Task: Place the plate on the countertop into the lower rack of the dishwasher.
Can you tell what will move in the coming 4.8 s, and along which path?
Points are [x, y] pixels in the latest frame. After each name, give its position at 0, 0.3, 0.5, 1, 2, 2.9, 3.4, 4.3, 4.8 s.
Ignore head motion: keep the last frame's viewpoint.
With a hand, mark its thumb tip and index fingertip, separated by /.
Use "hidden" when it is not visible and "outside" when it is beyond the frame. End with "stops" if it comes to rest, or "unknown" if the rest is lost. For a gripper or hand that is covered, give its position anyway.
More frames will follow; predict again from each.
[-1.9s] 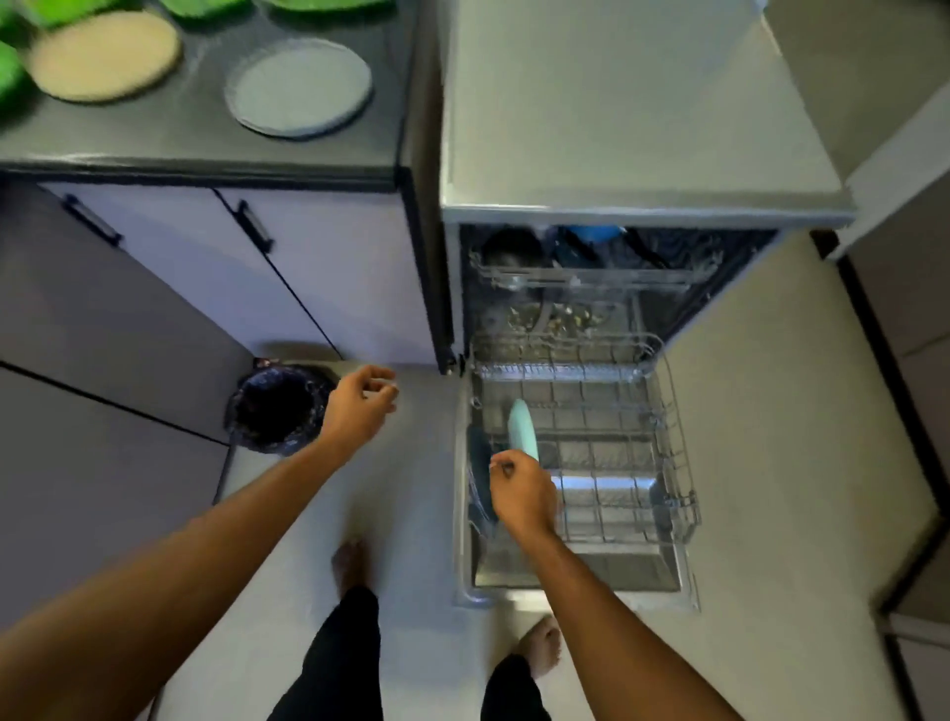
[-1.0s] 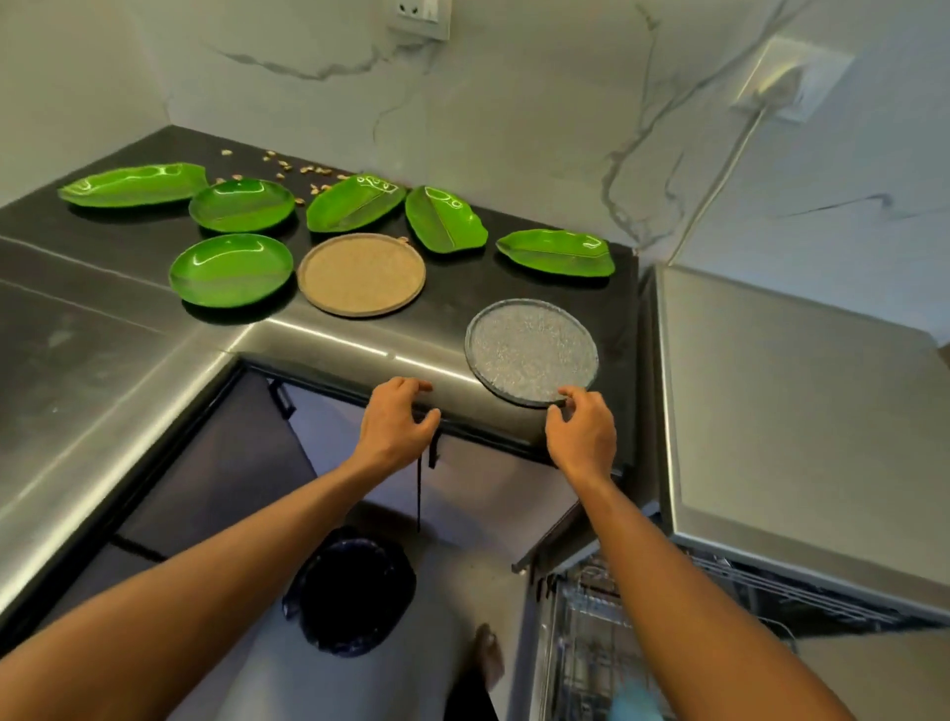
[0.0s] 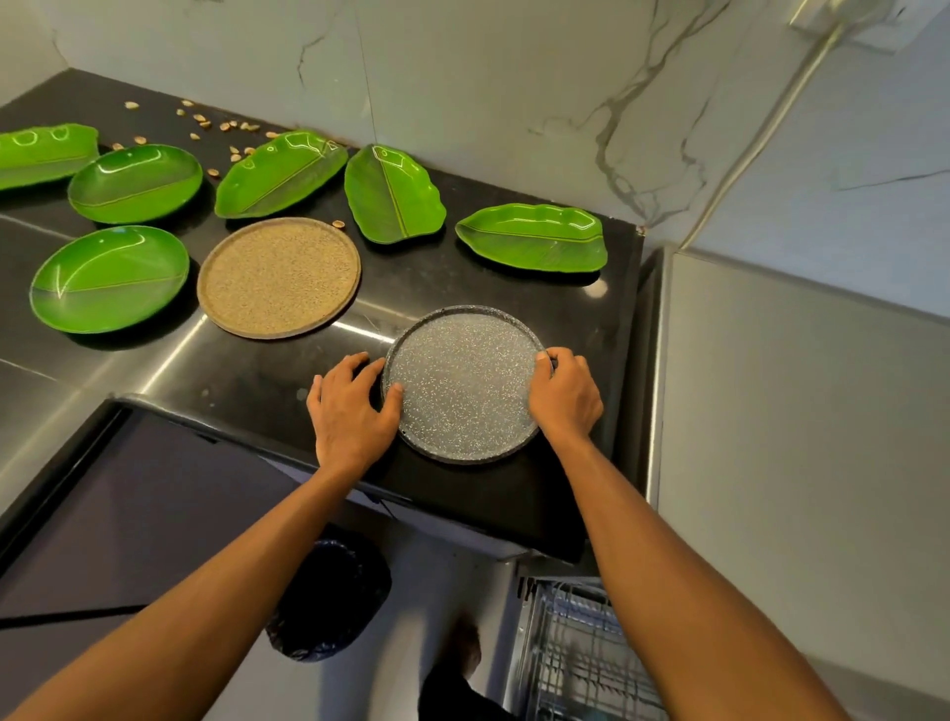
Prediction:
gray speckled plate: [465, 384] [440, 422] [380, 500] outside outside outside outside outside outside
left hand: [398, 384]/[379, 361] [361, 409]/[359, 385] [298, 485]/[290, 462] outside outside outside outside outside outside
right hand: [548, 352]/[545, 356] [536, 410]/[522, 420] [488, 476]/[477, 494] outside outside outside outside outside outside

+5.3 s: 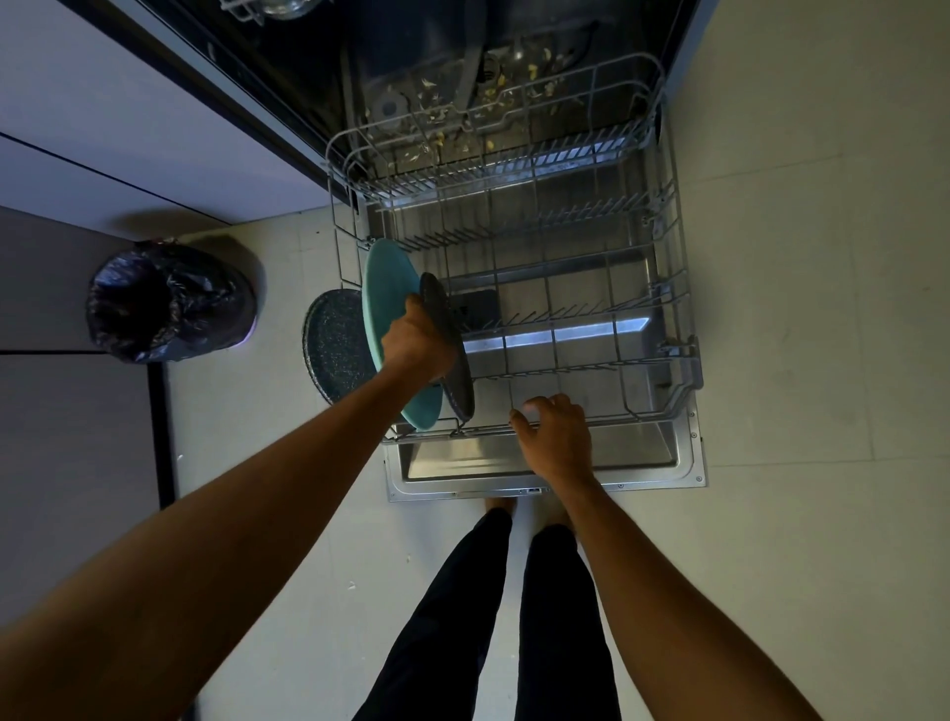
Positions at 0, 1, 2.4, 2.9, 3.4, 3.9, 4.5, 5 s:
left hand: [442, 337]/[424, 308] [409, 417]/[411, 404] outside outside outside outside outside outside
right hand: [513, 414]/[526, 407] [518, 431]/[524, 425] outside outside outside outside outside outside

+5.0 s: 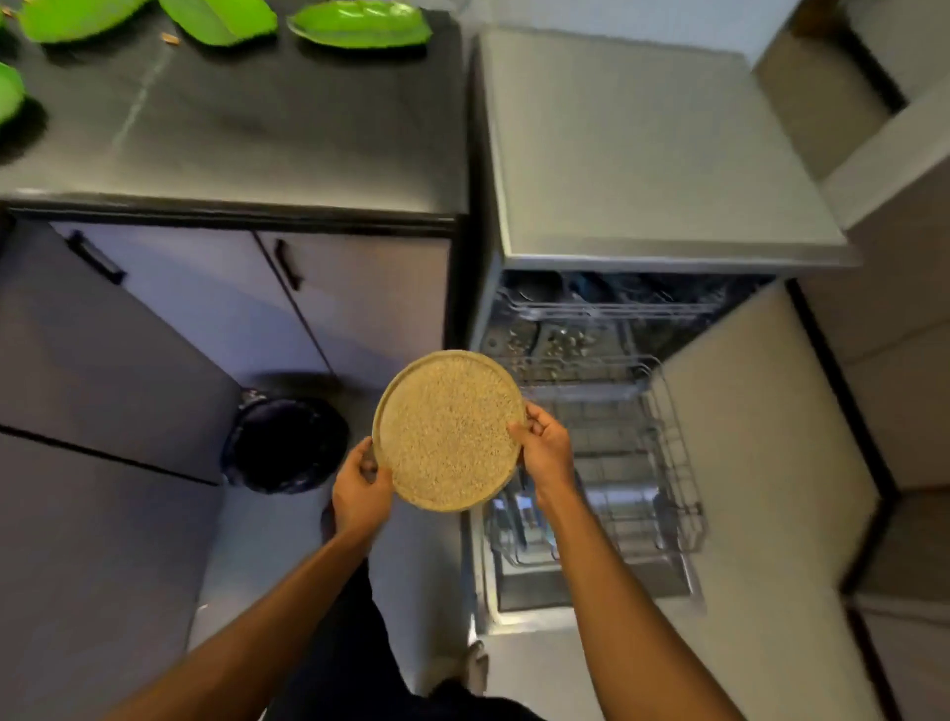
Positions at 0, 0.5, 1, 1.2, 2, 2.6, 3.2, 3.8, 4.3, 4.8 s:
tan speckled plate: [450, 430] [607, 545] [692, 511] [691, 502] [630, 495] [623, 490] [617, 484] stops
left hand: [387, 465]/[373, 443] [521, 569]/[527, 551] [574, 564]/[580, 559] [609, 574]/[612, 570] [624, 569]/[611, 539] [623, 564]/[612, 539] [597, 545]/[601, 545] [344, 471]/[358, 464] [127, 305]/[137, 290] [0, 209]/outside
right hand: [509, 431]/[511, 409] [643, 547]/[649, 541] [712, 514]/[707, 518] [707, 504]/[702, 508] [639, 506]/[635, 502] [632, 513]/[635, 499] [645, 548]/[636, 543] [441, 447]/[436, 444] [259, 239]/[262, 228] [116, 161]/[143, 161]

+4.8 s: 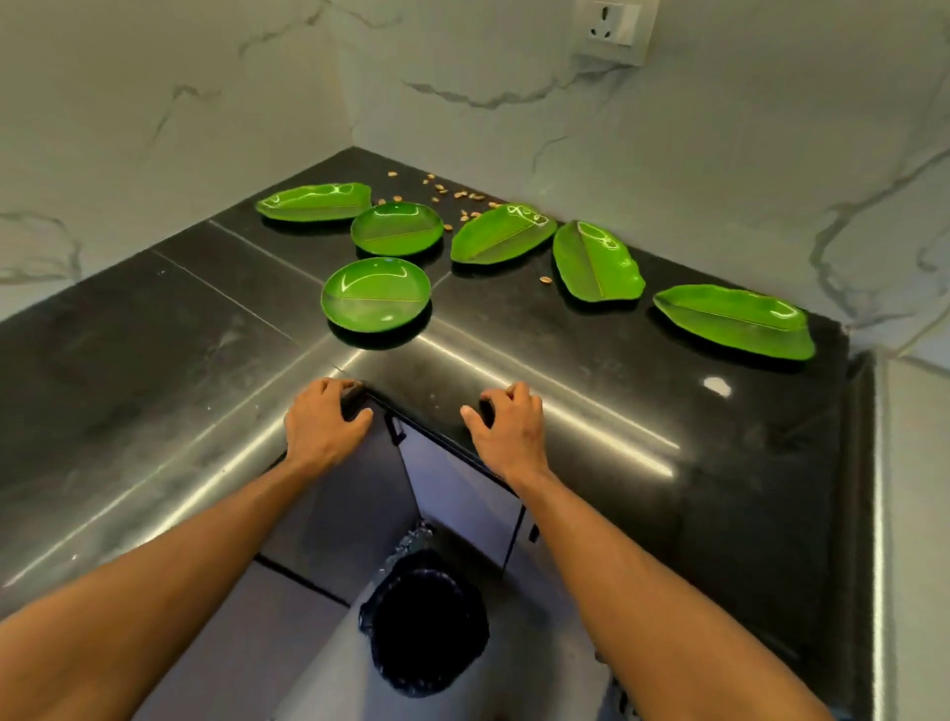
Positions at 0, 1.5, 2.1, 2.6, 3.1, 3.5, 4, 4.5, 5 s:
round green plate: [376, 294] [445, 358] outside outside outside outside outside outside outside
left hand: [368, 412]/[353, 390] [368, 362]/[330, 330] outside outside outside outside outside outside outside
right hand: [466, 408]/[484, 403] [494, 369]/[493, 383] outside outside outside outside outside outside outside

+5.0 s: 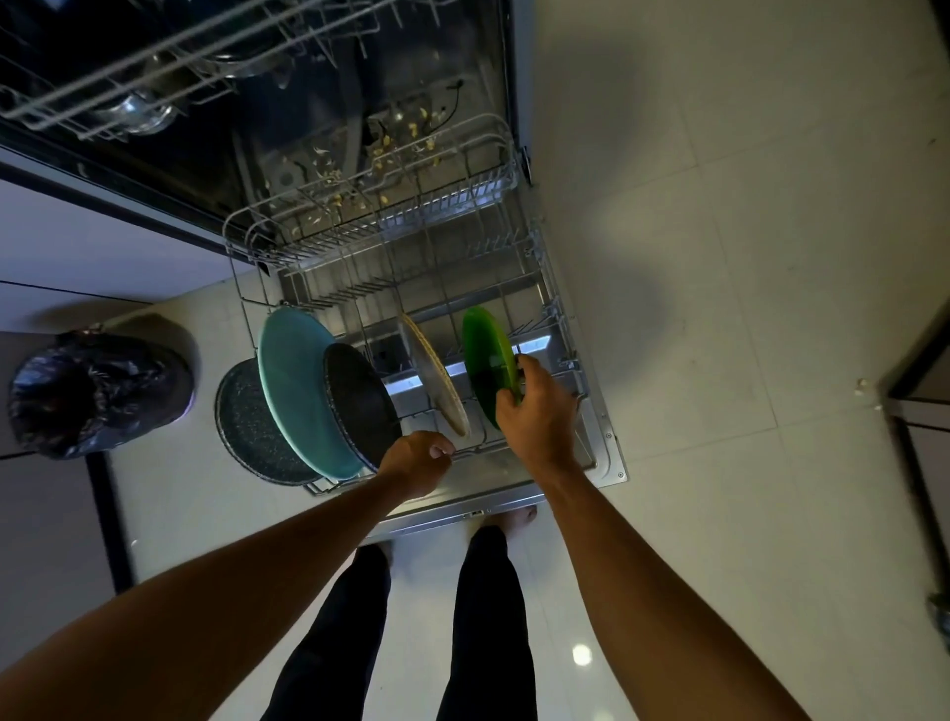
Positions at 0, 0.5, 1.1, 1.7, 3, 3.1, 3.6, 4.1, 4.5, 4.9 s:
round green plate: [490, 364] [479, 369] [465, 380] [488, 381] [493, 354] [490, 355] [496, 355] [484, 355] [472, 362] [461, 356]
right hand: [499, 384]/[512, 364] [483, 404]/[499, 372] [465, 428]/[482, 379] [508, 415]/[525, 379] [520, 377]/[537, 342] [515, 381]/[529, 345] [500, 384]/[519, 363] [490, 379]/[508, 359] [469, 411]/[495, 370] [459, 406]/[479, 347]

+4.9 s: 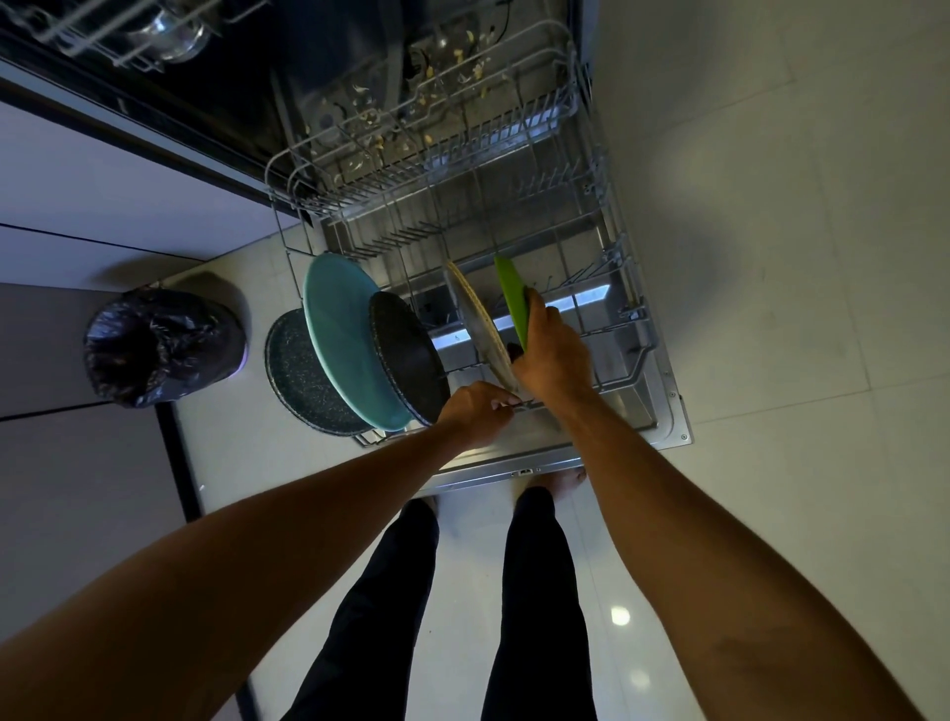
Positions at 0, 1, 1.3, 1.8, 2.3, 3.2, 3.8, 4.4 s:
round green plate: [514, 302] [514, 324] [514, 324] hidden hidden hidden hidden hidden
left hand: [505, 404]/[517, 399] [493, 403]/[503, 398] [373, 415]/[395, 404] outside outside outside outside outside
right hand: [511, 357]/[533, 293] [548, 380]/[553, 367] [463, 419]/[464, 403] outside outside outside outside outside

